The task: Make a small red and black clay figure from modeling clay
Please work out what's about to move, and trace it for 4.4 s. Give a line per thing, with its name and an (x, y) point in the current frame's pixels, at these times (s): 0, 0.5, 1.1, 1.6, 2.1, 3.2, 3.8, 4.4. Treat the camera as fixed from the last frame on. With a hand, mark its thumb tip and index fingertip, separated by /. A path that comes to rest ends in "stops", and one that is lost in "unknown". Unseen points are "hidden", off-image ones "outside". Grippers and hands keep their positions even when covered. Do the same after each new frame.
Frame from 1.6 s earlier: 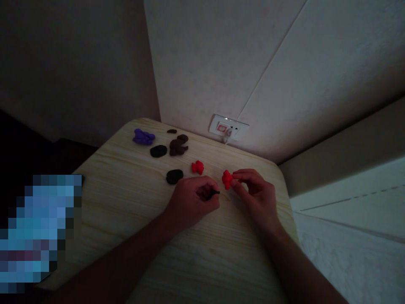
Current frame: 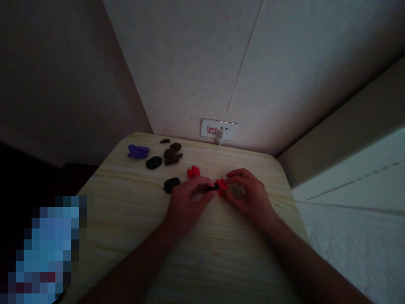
flat black clay oval: (213, 187) (219, 191) (218, 190) (217, 196) (202, 178) (212, 186) (210, 186) (208, 188)
left hand: (216, 192)/(214, 188) (218, 195)/(219, 192) (216, 200)/(218, 199) (220, 201)/(224, 190) (207, 180)/(206, 178) (213, 186)/(215, 184) (216, 186)/(216, 186) (215, 190)/(216, 184)
right hand: (223, 188)/(222, 185) (220, 194)/(222, 195) (219, 203)/(223, 205) (222, 197)/(224, 204) (227, 186)/(225, 182) (225, 185)/(225, 185) stops

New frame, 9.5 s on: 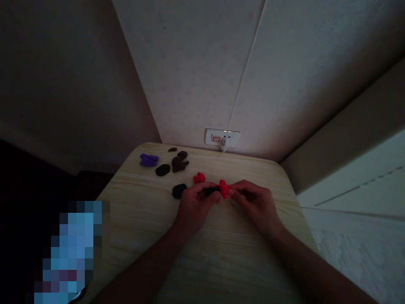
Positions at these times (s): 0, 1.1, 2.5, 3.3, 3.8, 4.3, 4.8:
red clay flower shape: (223, 189) (204, 172) (237, 182) (226, 183) (224, 184) (221, 188) (219, 188)
flat black clay oval: (213, 190) (203, 183) (231, 191) (224, 192) (237, 192) (234, 194) (232, 194)
flat black clay oval: (179, 191) (179, 191) (179, 191) (181, 192) (187, 169) stops
left hand: (221, 194)/(221, 188) (201, 176)/(204, 179) (215, 186)/(215, 197) (187, 194)/(184, 189) (193, 173)/(190, 166) (189, 169)/(185, 165) (189, 169)/(185, 165)
right hand: (228, 191)/(226, 191) (231, 186)/(227, 186) (230, 192)/(231, 193) (223, 194)/(224, 195) (225, 192)/(227, 191) (225, 196)/(228, 193) (221, 194)/(222, 195)

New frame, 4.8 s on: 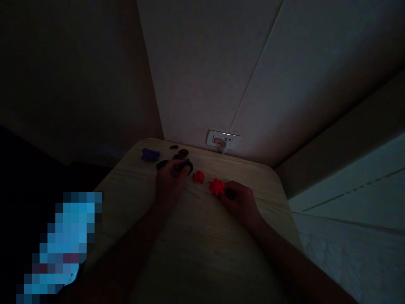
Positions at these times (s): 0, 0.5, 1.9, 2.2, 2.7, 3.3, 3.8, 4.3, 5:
red clay flower shape: (216, 187) (215, 180) (209, 182) (208, 181) (205, 183) (206, 181) stops
flat black clay oval: (229, 193) (218, 188) (215, 190) (214, 187) (212, 188) hidden hidden hidden hidden
flat black clay oval: (186, 165) (182, 164) (180, 164) (180, 164) (181, 164) (208, 181) (217, 187) (216, 187) (219, 188)
left hand: (190, 166)/(186, 162) (184, 164)/(181, 162) (182, 163)/(179, 161) (182, 163)/(179, 161) (182, 163)/(179, 161) (206, 180)/(204, 176) (214, 187)/(215, 184) (212, 187)/(210, 186) (219, 195)/(210, 189)
right hand: (218, 192)/(219, 194) (212, 188)/(217, 192) (212, 191)/(216, 190) (211, 190)/(215, 189) (211, 191)/(212, 190) (212, 190)/(212, 181) (220, 186)/(220, 187) (213, 198)/(216, 187) (222, 195)/(222, 191)

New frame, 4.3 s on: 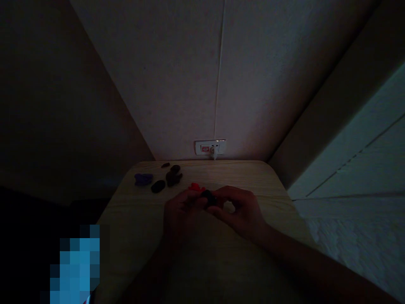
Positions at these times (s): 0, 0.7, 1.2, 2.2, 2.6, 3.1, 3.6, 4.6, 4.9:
flat black clay oval: (209, 198) (212, 199) (210, 202) (210, 198) (213, 204) (211, 209) (214, 212) stops
left hand: (205, 198)/(204, 198) (214, 205)/(204, 202) (208, 202)/(207, 199) (209, 205)/(207, 194) (208, 206)/(211, 202) (206, 204)/(211, 204) (210, 205)/(212, 200) (209, 203)/(209, 205) (208, 202)/(210, 212)
right hand: (208, 210)/(209, 198) (216, 205)/(215, 201) (213, 202)/(212, 207) (213, 202)/(214, 201) (212, 208)/(216, 210) (212, 209)/(217, 214) (215, 203)/(209, 204) (215, 205)/(213, 203) (215, 207)/(212, 209)

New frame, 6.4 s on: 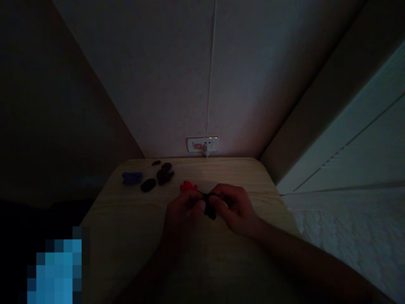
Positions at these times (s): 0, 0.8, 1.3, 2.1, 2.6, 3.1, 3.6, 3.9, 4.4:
flat black clay oval: (209, 206) (209, 209) (206, 191) (209, 200) (210, 199) (209, 202) stops
left hand: (204, 202)/(203, 204) (201, 201)/(203, 207) (199, 197)/(199, 193) (201, 199)/(203, 197) (203, 202)/(207, 199) (200, 202)/(205, 206) stops
right hand: (208, 198)/(209, 207) (208, 200)/(206, 206) (203, 199)/(209, 205) (205, 202)/(207, 203) (206, 201)/(208, 203) (204, 207)/(207, 209) (207, 203)/(205, 209) (205, 205)/(204, 210) (205, 202)/(207, 207)

